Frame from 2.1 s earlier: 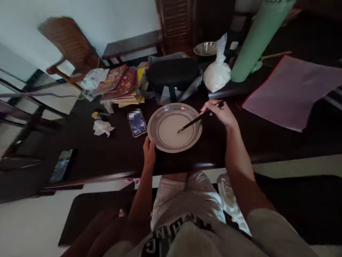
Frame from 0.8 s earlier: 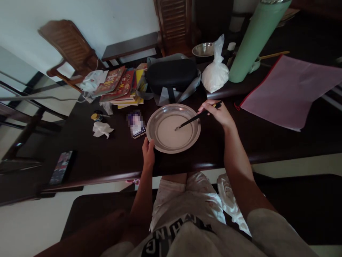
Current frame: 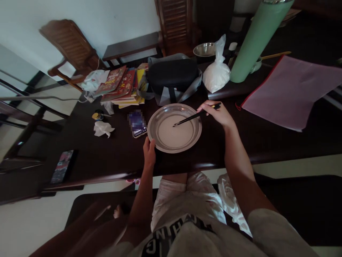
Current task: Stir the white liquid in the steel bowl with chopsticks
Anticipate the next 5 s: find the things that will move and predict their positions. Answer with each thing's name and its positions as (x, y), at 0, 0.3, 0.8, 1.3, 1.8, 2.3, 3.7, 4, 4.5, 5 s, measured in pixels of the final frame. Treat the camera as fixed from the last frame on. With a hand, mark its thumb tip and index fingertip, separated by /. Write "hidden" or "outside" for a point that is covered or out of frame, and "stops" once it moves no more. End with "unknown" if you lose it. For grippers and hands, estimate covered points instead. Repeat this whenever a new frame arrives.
pair of black chopsticks: (197, 115) (192, 121) (192, 119) (194, 117) (197, 116) (199, 116) (199, 117) (193, 117) (197, 116) (200, 116)
right hand: (200, 105)/(197, 112) (195, 111)/(193, 117) (196, 110)/(193, 117) (198, 108)/(195, 114) (200, 105)/(198, 112) (202, 103)/(199, 111) (201, 104)/(199, 112) (197, 108)/(194, 115) (200, 105)/(198, 111) (202, 103)/(199, 109)

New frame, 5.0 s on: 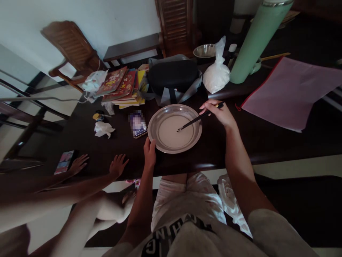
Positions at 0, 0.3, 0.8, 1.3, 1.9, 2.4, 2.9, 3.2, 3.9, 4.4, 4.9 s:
pair of black chopsticks: (200, 117) (193, 118) (194, 117) (195, 117) (200, 117) (199, 120) (196, 121) (199, 117) (192, 121) (194, 118) (198, 116)
right hand: (202, 104)/(199, 110) (196, 110)/(194, 115) (198, 109)/(195, 114) (199, 107)/(196, 114) (202, 103)/(199, 112) (201, 105)/(198, 114) (198, 108)/(196, 116) (202, 104)/(199, 112) (196, 111)/(193, 118) (197, 109)/(195, 117) (201, 105)/(198, 113)

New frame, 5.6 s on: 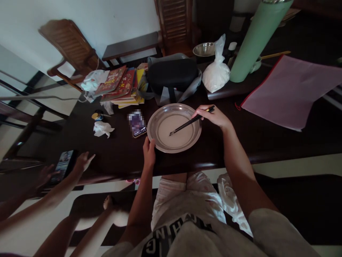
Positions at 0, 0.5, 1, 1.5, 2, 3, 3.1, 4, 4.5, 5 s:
pair of black chopsticks: (192, 121) (193, 118) (193, 117) (196, 116) (198, 116) (197, 120) (193, 121) (193, 119) (196, 117) (198, 116)
right hand: (196, 111)/(194, 118) (196, 109)/(194, 117) (196, 109)/(194, 116) (198, 106)/(196, 114) (200, 104)/(198, 111) (199, 106)/(197, 114) (196, 109)/(195, 116) (196, 109)/(194, 116) (199, 107)/(196, 113) (201, 104)/(199, 112)

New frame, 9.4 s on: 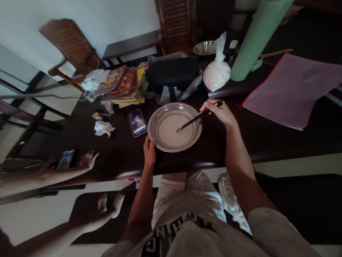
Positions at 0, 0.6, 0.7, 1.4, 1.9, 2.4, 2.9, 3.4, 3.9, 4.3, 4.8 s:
pair of black chopsticks: (200, 116) (193, 119) (194, 117) (197, 118) (194, 119) (193, 119) (195, 116) (199, 114) (199, 117) (200, 117) (196, 120)
right hand: (202, 103)/(199, 111) (196, 108)/(195, 116) (197, 107)/(195, 115) (199, 105)/(198, 113) (198, 107)/(195, 114) (196, 108)/(194, 115) (198, 107)/(195, 113) (201, 103)/(199, 110) (201, 104)/(198, 111) (201, 104)/(199, 110) (198, 107)/(196, 114)

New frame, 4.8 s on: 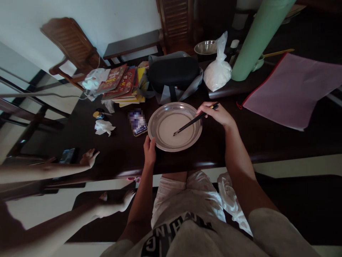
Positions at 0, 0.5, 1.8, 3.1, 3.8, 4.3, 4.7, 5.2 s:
pair of black chopsticks: (196, 119) (194, 119) (196, 119) (200, 116) (195, 114) (198, 113) (197, 114) (200, 113)

